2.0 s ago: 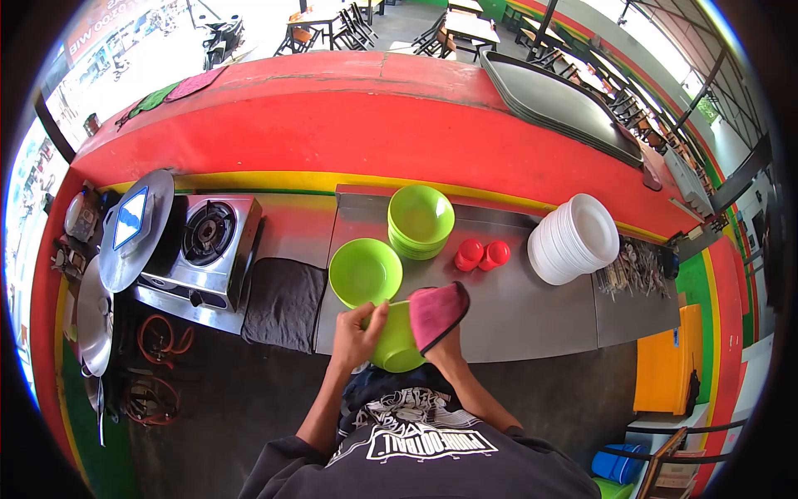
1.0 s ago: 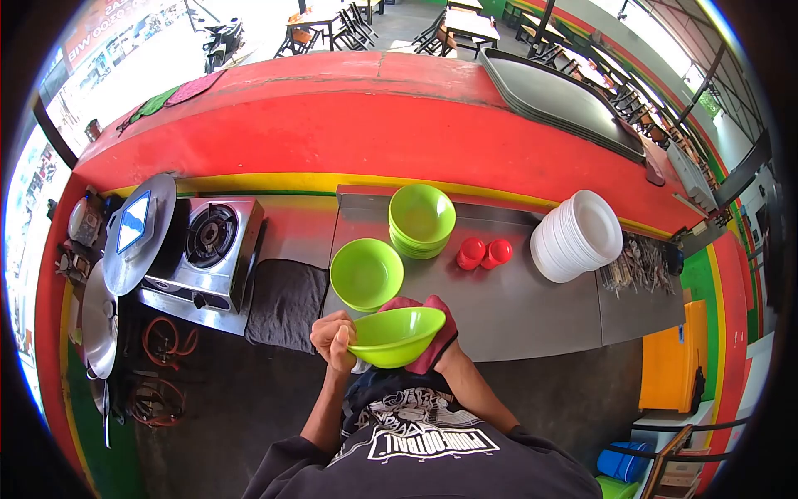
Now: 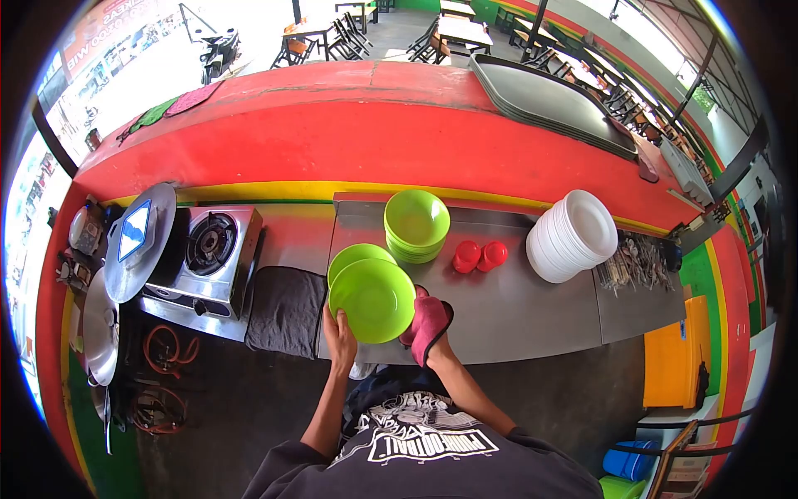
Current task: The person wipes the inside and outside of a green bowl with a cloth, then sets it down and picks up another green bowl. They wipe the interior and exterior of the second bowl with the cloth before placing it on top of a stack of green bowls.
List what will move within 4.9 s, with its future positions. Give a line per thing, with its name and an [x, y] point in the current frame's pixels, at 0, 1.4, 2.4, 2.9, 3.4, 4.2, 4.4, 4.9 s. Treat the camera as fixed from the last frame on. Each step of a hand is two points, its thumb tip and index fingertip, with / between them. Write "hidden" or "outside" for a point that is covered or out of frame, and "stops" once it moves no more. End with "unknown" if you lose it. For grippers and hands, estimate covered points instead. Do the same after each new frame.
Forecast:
green plastic bowl: [372, 301] [363, 278] [356, 272] stops
green plastic bowl: [416, 218] [416, 218] [416, 218] [418, 218] [421, 219] [431, 288] [428, 282] [408, 301]
pink and black cloth: [428, 324] [413, 319] [476, 250] [470, 237] [473, 235] [494, 269] [436, 301] [413, 341]
left hand: [340, 309]/[339, 297] [355, 297]/[324, 288] [394, 214]/[388, 210] [399, 209]/[385, 208] [411, 217]/[393, 201] [400, 262]/[396, 265] [400, 270]/[408, 269] [372, 293]/[381, 292]
right hand: [417, 298]/[404, 294] [402, 300]/[405, 309] [467, 229]/[469, 241] [465, 214]/[463, 225] [470, 215]/[467, 218] [461, 282]/[458, 261] [410, 326]/[398, 301] [392, 374]/[378, 347]

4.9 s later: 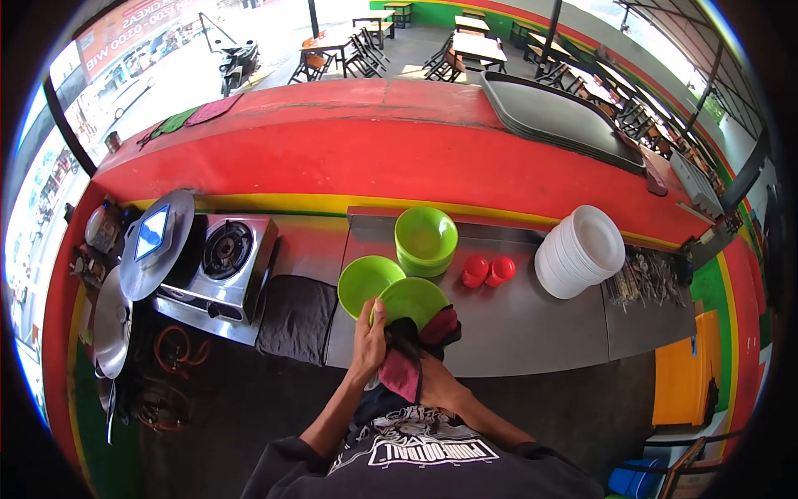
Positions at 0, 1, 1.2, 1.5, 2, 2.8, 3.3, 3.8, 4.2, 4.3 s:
green plastic bowl: [413, 312] [409, 303] [397, 304] [386, 297] [382, 296] [386, 293] [392, 292] [385, 301] [395, 290] [393, 293]
pink and black cloth: [415, 349] [419, 330] [413, 323] [404, 317] [391, 320] [396, 311] [399, 313] [403, 314] stops
left hand: [377, 302]/[386, 301] [367, 291]/[378, 293] [360, 285]/[370, 284] [350, 275]/[362, 273] [356, 299]/[363, 283] [355, 289]/[366, 276] [360, 288]/[369, 281] [354, 286]/[366, 277] [370, 294]/[380, 289] [361, 293]/[374, 290]
right hand: [393, 380]/[381, 353] [397, 368]/[388, 344] [414, 360]/[404, 343] [409, 354]/[399, 341] [390, 354]/[368, 330] [394, 350]/[373, 318] [385, 351]/[369, 315] [409, 347]/[388, 325] [393, 343]/[379, 313] [398, 346]/[379, 320]

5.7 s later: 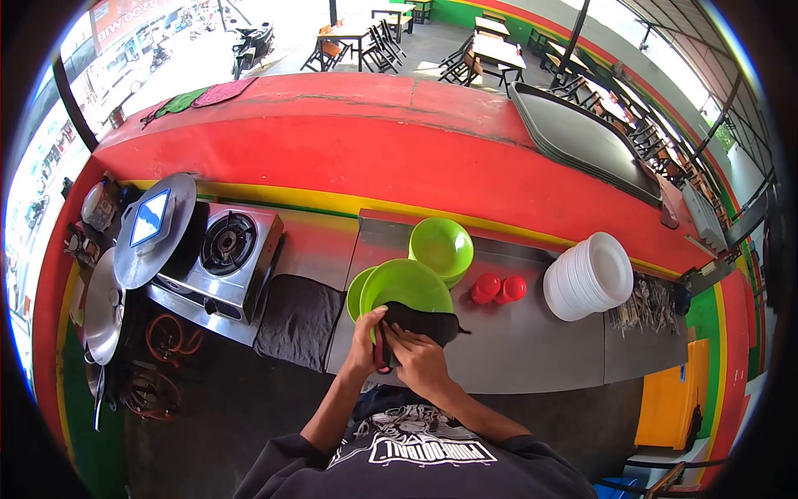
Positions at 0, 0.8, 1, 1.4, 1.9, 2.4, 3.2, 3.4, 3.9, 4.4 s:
green plastic bowl: [405, 297] [400, 307] [400, 312] [404, 307] [389, 328] [398, 308] [440, 294] [440, 303] [455, 290] [454, 297]
pink and black cloth: [419, 327] [409, 335] [412, 336] [418, 334] [413, 335] [412, 335] [462, 312] [467, 309] [466, 316] [465, 320]
left hand: [376, 310]/[386, 306] [368, 313]/[383, 307] [362, 311]/[383, 306] [394, 336]/[389, 312] [357, 328]/[374, 320] [382, 333]/[383, 317] [410, 303]/[417, 296] [406, 301]/[415, 296] [429, 296]/[435, 291] [422, 300]/[430, 294]
right hand: [400, 360]/[385, 329] [394, 373]/[382, 338] [399, 377]/[383, 347] [413, 372]/[397, 344] [415, 369]/[396, 350] [397, 373]/[382, 345] [458, 347]/[439, 323] [471, 339]/[452, 313] [454, 359]/[440, 318] [450, 374]/[437, 329]

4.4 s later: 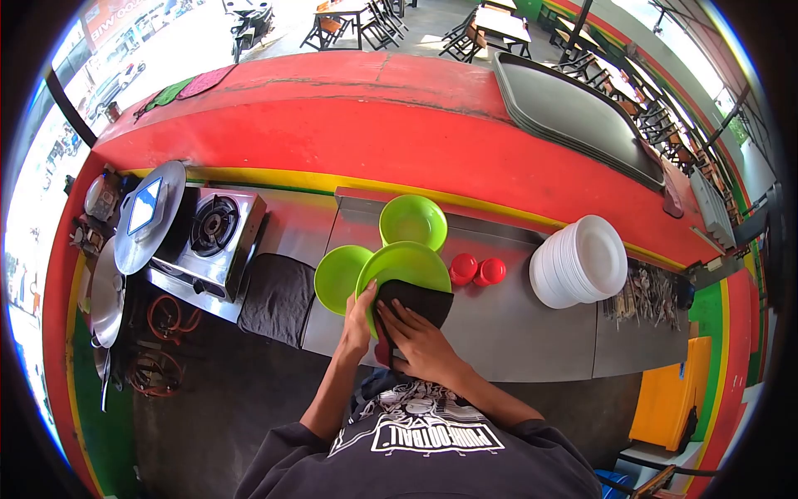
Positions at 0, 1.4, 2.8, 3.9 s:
green plastic bowl: [403, 282] [367, 312] [376, 354] [344, 330]
pink and black cloth: [415, 307] [424, 338] [423, 326] [372, 332]
left hand: [367, 284]/[380, 278] [330, 325]/[345, 316] [330, 349]/[349, 333] [304, 302]/[330, 311]
right hand: [398, 361]/[381, 314] [387, 350]/[416, 322] [445, 319]/[426, 334] [370, 347]/[371, 316]

